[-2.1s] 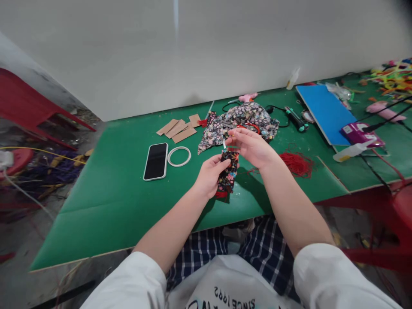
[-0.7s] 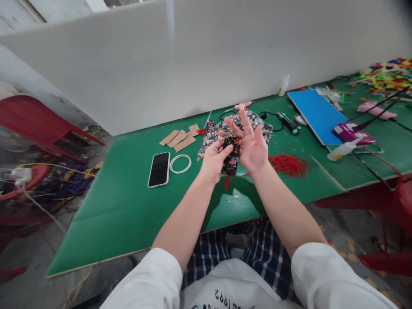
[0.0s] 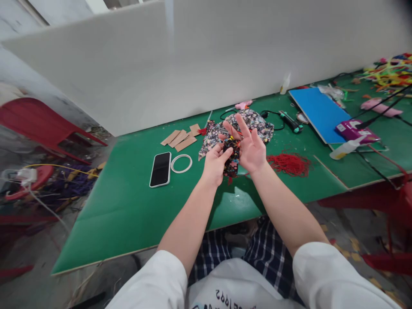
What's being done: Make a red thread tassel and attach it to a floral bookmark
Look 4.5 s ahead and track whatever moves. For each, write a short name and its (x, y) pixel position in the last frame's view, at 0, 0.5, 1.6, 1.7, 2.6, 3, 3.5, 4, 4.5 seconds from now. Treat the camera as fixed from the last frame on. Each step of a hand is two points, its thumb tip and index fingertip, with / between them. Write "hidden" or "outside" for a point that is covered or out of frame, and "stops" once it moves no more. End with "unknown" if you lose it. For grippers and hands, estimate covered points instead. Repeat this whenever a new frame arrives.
black floral bookmark with red tassel: (232, 158) (230, 159) (227, 165) (228, 166) (229, 166) (228, 166) (228, 168) stops
single red thread strand: (232, 131) (231, 134) (237, 140) (235, 140) (229, 139) stops
left hand: (237, 148)/(233, 143) (236, 149)/(231, 145) (234, 155)/(231, 150) (235, 156)/(233, 152) (236, 155)/(231, 151) (234, 155)/(230, 149) (234, 157)/(231, 152) stops
right hand: (254, 127)/(236, 115) (250, 129)/(233, 117) (247, 129)/(235, 128) (245, 129)/(234, 127) (247, 126)/(228, 118) (249, 126)/(226, 121) (246, 128)/(226, 128) (260, 121)/(224, 123) (246, 126)/(223, 121)

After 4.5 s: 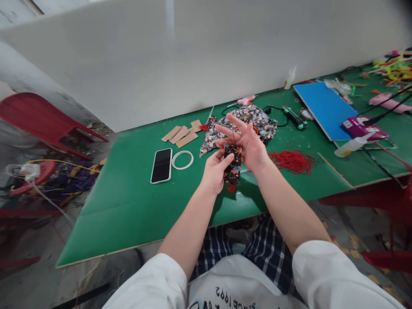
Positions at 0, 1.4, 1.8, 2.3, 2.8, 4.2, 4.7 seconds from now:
black floral bookmark with red tassel: (232, 166) (225, 168) (225, 170) (225, 170) (224, 169) (233, 156) (234, 149)
single red thread strand: (233, 137) (234, 151) (235, 148) (232, 144) (227, 145) (239, 136) (238, 125)
left hand: (238, 154)/(233, 151) (229, 156)/(227, 152) (230, 158)/(228, 154) (230, 159)/(228, 156) (227, 157)/(224, 154) (241, 149)/(238, 144) (239, 141)/(237, 136)
right hand: (250, 121)/(226, 116) (238, 158)/(229, 147) (236, 144)/(235, 144) (233, 140)/(226, 140) (239, 127)/(219, 137) (248, 148)/(239, 125) (242, 138)/(236, 119)

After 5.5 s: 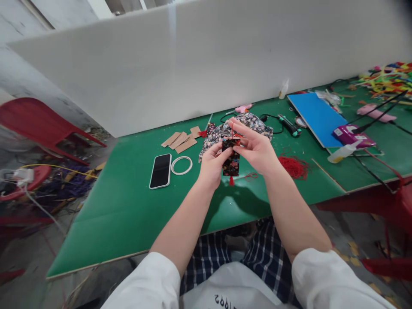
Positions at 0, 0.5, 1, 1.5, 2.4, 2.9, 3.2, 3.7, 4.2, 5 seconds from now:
black floral bookmark with red tassel: (230, 159) (231, 160) (231, 161) (231, 159) (245, 149) (227, 161) (225, 165) (211, 166) (206, 165) (217, 175)
single red thread strand: (232, 129) (232, 129) (232, 130) (239, 125) (261, 116) (234, 128) (228, 131) (242, 138) (234, 146) (221, 160)
left hand: (236, 149)/(232, 143) (235, 151)/(231, 145) (234, 153)/(226, 149) (218, 155)/(223, 155) (222, 180)/(223, 177) (230, 175)/(225, 166) (227, 174)/(228, 175) (210, 172)/(213, 170) (204, 174)/(206, 162) (210, 174)/(222, 166)
right hand: (234, 149)/(228, 122) (232, 150)/(227, 120) (232, 152)/(227, 123) (235, 146)/(236, 117) (250, 136)/(257, 108) (232, 149)/(231, 120) (227, 152)/(224, 124) (244, 134)/(240, 130) unknown

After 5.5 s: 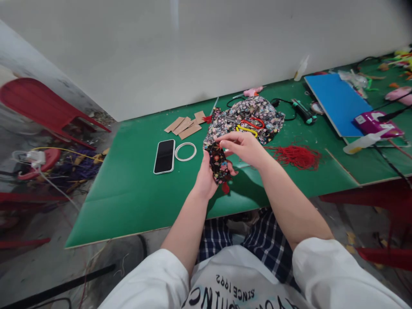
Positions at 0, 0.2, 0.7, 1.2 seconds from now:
black floral bookmark with red tassel: (219, 164) (209, 156) (185, 148) (218, 161)
single red thread strand: (219, 146) (225, 140) (239, 150) hidden
left hand: (204, 148)/(230, 147) (190, 141)/(221, 139) (183, 138)/(194, 137) (226, 166)/(217, 157)
right hand: (221, 143)/(215, 143) (228, 131)/(222, 137) (234, 132)/(229, 137) (219, 158)/(216, 144)

